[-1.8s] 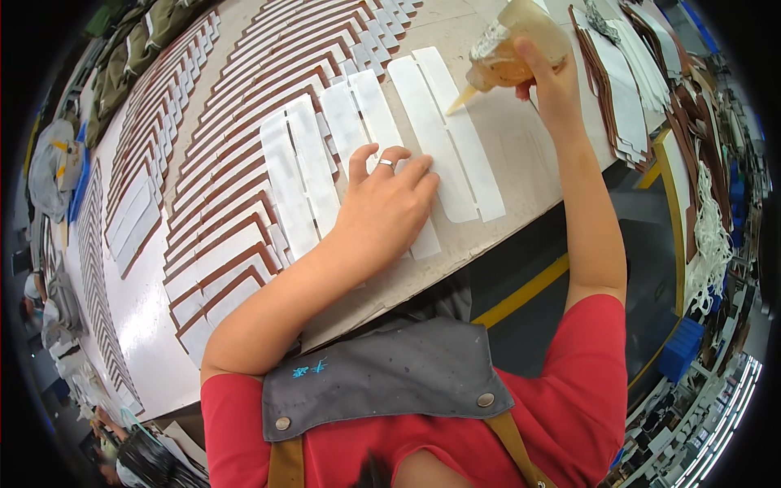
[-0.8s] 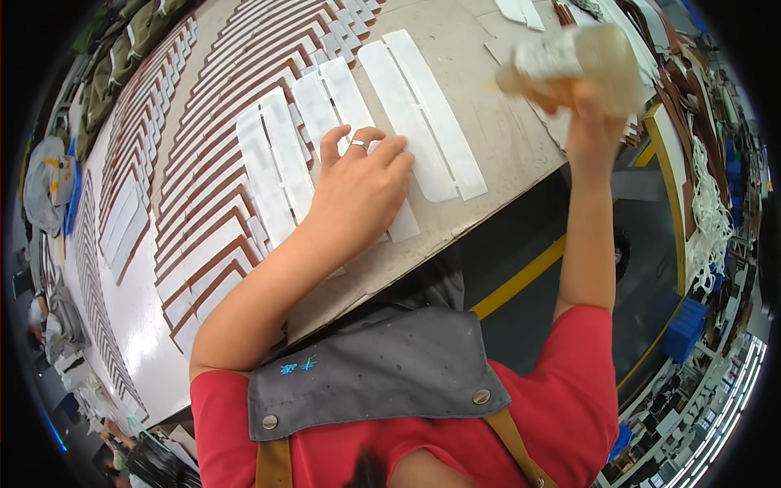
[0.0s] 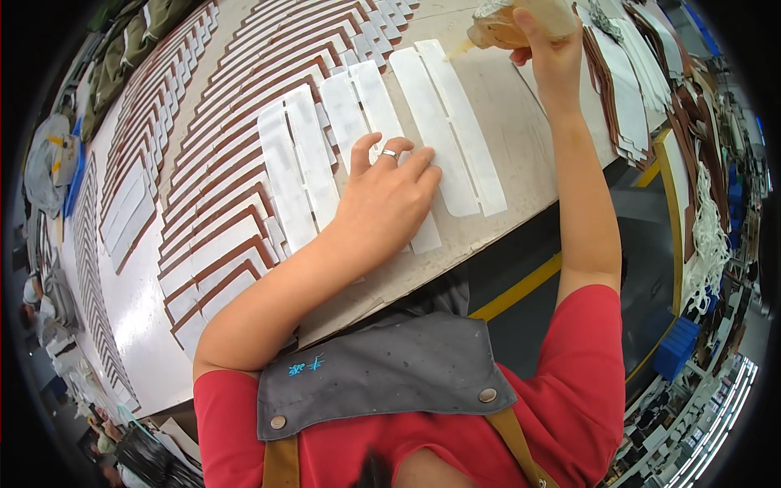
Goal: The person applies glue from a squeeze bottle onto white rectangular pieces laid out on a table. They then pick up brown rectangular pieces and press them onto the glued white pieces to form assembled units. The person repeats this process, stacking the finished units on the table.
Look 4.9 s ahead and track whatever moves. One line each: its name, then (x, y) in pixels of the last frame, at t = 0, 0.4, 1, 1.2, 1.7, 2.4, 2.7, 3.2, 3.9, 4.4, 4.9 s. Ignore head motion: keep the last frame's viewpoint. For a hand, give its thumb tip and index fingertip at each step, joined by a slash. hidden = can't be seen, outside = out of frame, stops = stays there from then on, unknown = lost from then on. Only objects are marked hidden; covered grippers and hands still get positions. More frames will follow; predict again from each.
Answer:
glue squeeze bottle: (519, 22) (559, 84) (634, 131) (645, 117) (555, 145) stops
white slotted strip: (297, 161) (297, 161) (297, 161) (297, 161) (317, 176) (193, 246) (212, 315) (232, 320) (235, 318) (230, 321) (221, 324)
left hand: (417, 190)/(427, 173) (416, 187)/(425, 170) (407, 181)/(403, 166) (317, 241)/(304, 228) (314, 268)/(317, 261) (153, 340)/(142, 327) (189, 357)/(182, 364) (213, 359)/(202, 345) (215, 358)/(202, 339) (201, 356)/(200, 343) (216, 342)/(209, 333)
right hand: (517, 11)/(522, 7) (565, 81)/(564, 72) (678, 145)/(636, 108) (679, 120)/(640, 93) (542, 118)/(559, 88) (281, 178)/(301, 124) (282, 284)/(271, 236) (298, 298)/(277, 286) (304, 294)/(283, 282) (294, 299)/(268, 281) (232, 297)/(220, 287)

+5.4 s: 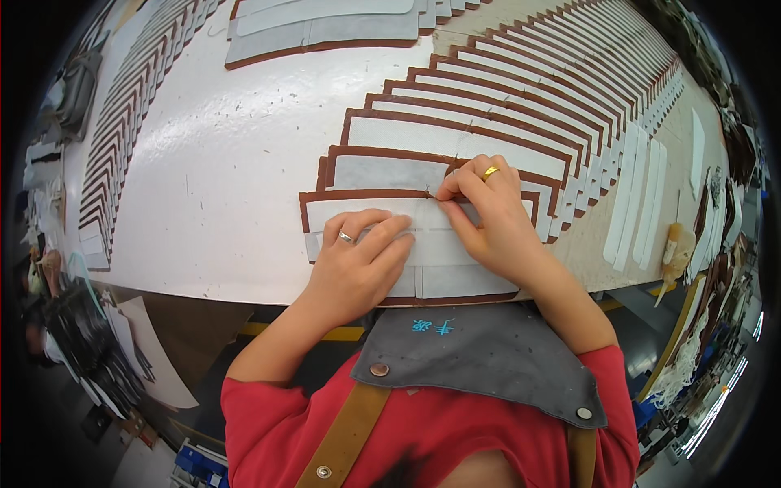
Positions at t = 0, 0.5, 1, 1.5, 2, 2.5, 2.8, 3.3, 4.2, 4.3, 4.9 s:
white slotted strip: (421, 229) (430, 229) (378, 216) (300, 29) (310, 19) (319, 13) (310, 15) stops
white slotted strip: (627, 195) (627, 195) (627, 195) (627, 195) (627, 195) (627, 195) (627, 195) (627, 195) (600, 196) (598, 197) (608, 191)
brown-edged rectangular panel: (421, 246) (426, 247) (380, 229) (301, 45) (308, 37) (318, 30) (309, 31) stops
left hand: (394, 256)/(405, 240) (396, 251)/(419, 230) (302, 217)/(287, 180) (206, 54)/(196, 41) (227, 37)/(217, 21) (226, 34)/(225, 26) (229, 44)/(227, 30) (370, 108)/(382, 87) (489, 232)/(516, 216) (483, 238)/(510, 222) (446, 255)/(467, 239)
right hand: (449, 206)/(448, 197) (452, 203)/(451, 194) (455, 197)/(459, 182) (417, 0)/outside outside outside (610, 106)/(609, 104) (639, 146)/(639, 144) (613, 139)/(615, 138) (614, 133)/(615, 131) (620, 125)/(620, 121)

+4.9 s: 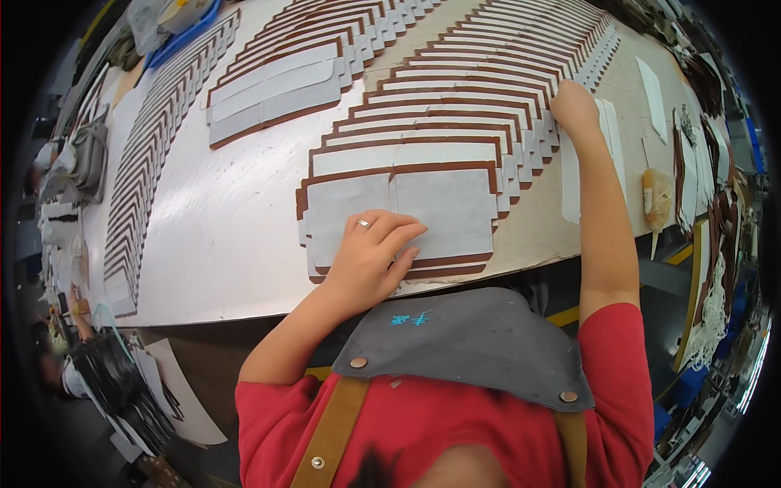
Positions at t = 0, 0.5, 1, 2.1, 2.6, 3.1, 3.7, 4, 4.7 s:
white slotted strip: (570, 165) (527, 52) (414, 150) (404, 215) (411, 216) (402, 216) (399, 212) (401, 214) (408, 213)
left hand: (409, 250)/(422, 232) (400, 221)/(413, 203) (327, 205)/(328, 189) (330, 239)/(331, 212) (333, 239)/(333, 211) (328, 239)/(329, 211) (379, 232)/(388, 212) stops
right hand: (560, 99)/(560, 96) (617, 86)/(607, 63) (522, 141)/(519, 117) (485, 229)/(478, 205) (487, 230)/(480, 204) (483, 226)/(478, 192) (418, 184)/(415, 164) (417, 186)/(414, 181) (423, 184)/(416, 171)

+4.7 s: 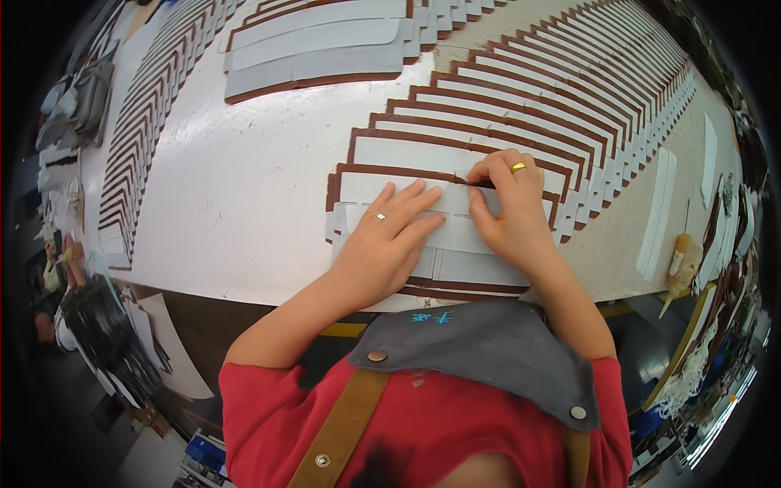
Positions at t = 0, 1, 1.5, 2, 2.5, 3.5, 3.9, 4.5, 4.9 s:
white slotted strip: (449, 216) (446, 214) (412, 214) (281, 66) (288, 43) (304, 45) stops
white slotted strip: (659, 213) (659, 213) (659, 213) (659, 213) (659, 213) (659, 213) (664, 162) (702, 147) (513, 151)
brown-edged rectangular panel: (444, 232) (439, 231) (413, 227) (294, 84) (295, 63) (303, 62) stops
left hand: (413, 240)/(436, 218) (391, 234)/(406, 206) (341, 198)/(318, 152) (209, 80)/(193, 65) (231, 51)/(216, 37) (315, 59)/(305, 34) (347, 60)/(338, 20) (485, 183)/(484, 140) (396, 181)/(391, 155)
right hand: (476, 194)/(474, 180) (484, 198)/(484, 179) (470, 190)/(474, 181) (413, 43)/(415, 26) (401, 29)/(397, 12) (616, 109)/(616, 101) (648, 164)/(650, 165) (704, 197)/(700, 183) (615, 187)/(614, 164)

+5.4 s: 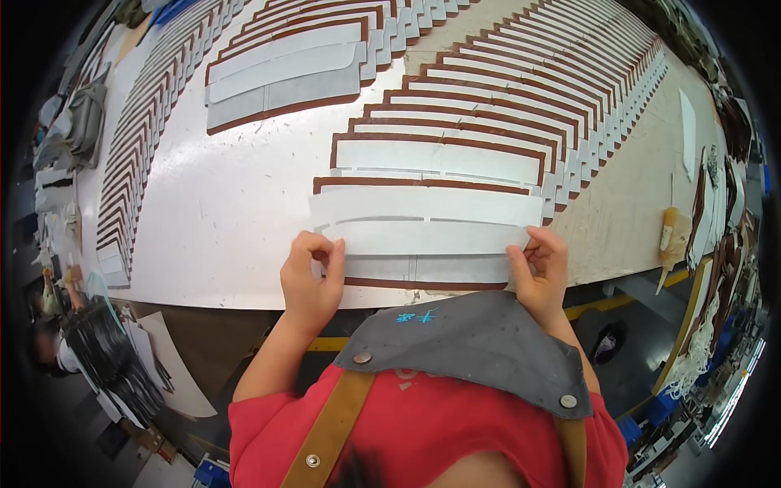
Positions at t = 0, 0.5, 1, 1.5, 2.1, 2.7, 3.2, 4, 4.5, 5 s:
white slotted strip: (425, 220) (422, 219) (424, 219) (424, 218) (420, 220) (422, 217) (430, 219) (423, 217) (422, 217) (396, 214)
brown-edged rectangular panel: (417, 242) (417, 242) (417, 242) (417, 242) (417, 242) (417, 242) (426, 236) (420, 234) (420, 234) (401, 228)
left hand: (338, 242)/(326, 242) (338, 241)/(343, 218) (343, 240)/(346, 211) (343, 239)/(344, 209) (334, 236)/(338, 212) (401, 246)/(413, 231) (399, 246)/(422, 226) (370, 243)/(387, 220) (369, 246)/(393, 221) (312, 205)/(289, 164)
right hand: (509, 250)/(529, 225) (503, 250)/(502, 226) (504, 252)/(503, 225) (504, 252)/(503, 222) (530, 225)/(533, 202) (446, 196)/(445, 187) (445, 198)/(446, 186) (484, 240)/(462, 212) (456, 197)/(452, 179) (448, 193)/(450, 180)

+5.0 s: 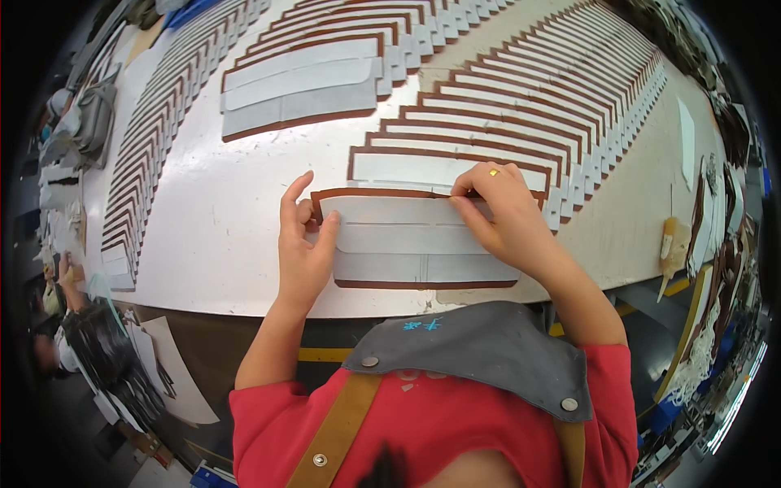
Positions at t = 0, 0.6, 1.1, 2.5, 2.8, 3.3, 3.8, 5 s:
white slotted strip: (412, 226) (277, 84) (278, 86) (319, 78) stops
brown-edged rectangular panel: (415, 239) (283, 101) (284, 104) (313, 97) stops
white slotted strip: (686, 143) (686, 143) (686, 143) (682, 131) (677, 137) (709, 150) (597, 151) (525, 121)
white slotted strip: hidden hidden hidden hidden hidden (726, 191) (726, 191) (748, 215)
left hand: (328, 215)/(306, 174) (213, 94)/(194, 83) (225, 97)/(205, 83) (392, 133)/(399, 111) (559, 160)/(572, 145) (632, 207)/(638, 194) (610, 167)/(605, 126) (667, 180)/(663, 170)
right hand: (460, 206)/(463, 194) (362, 56)/(373, 39) (368, 59)/(376, 37) (671, 151)/(674, 151) (677, 158)/(677, 157) (702, 173)/(697, 169) (674, 160)/(674, 160) (744, 238)/(740, 229)

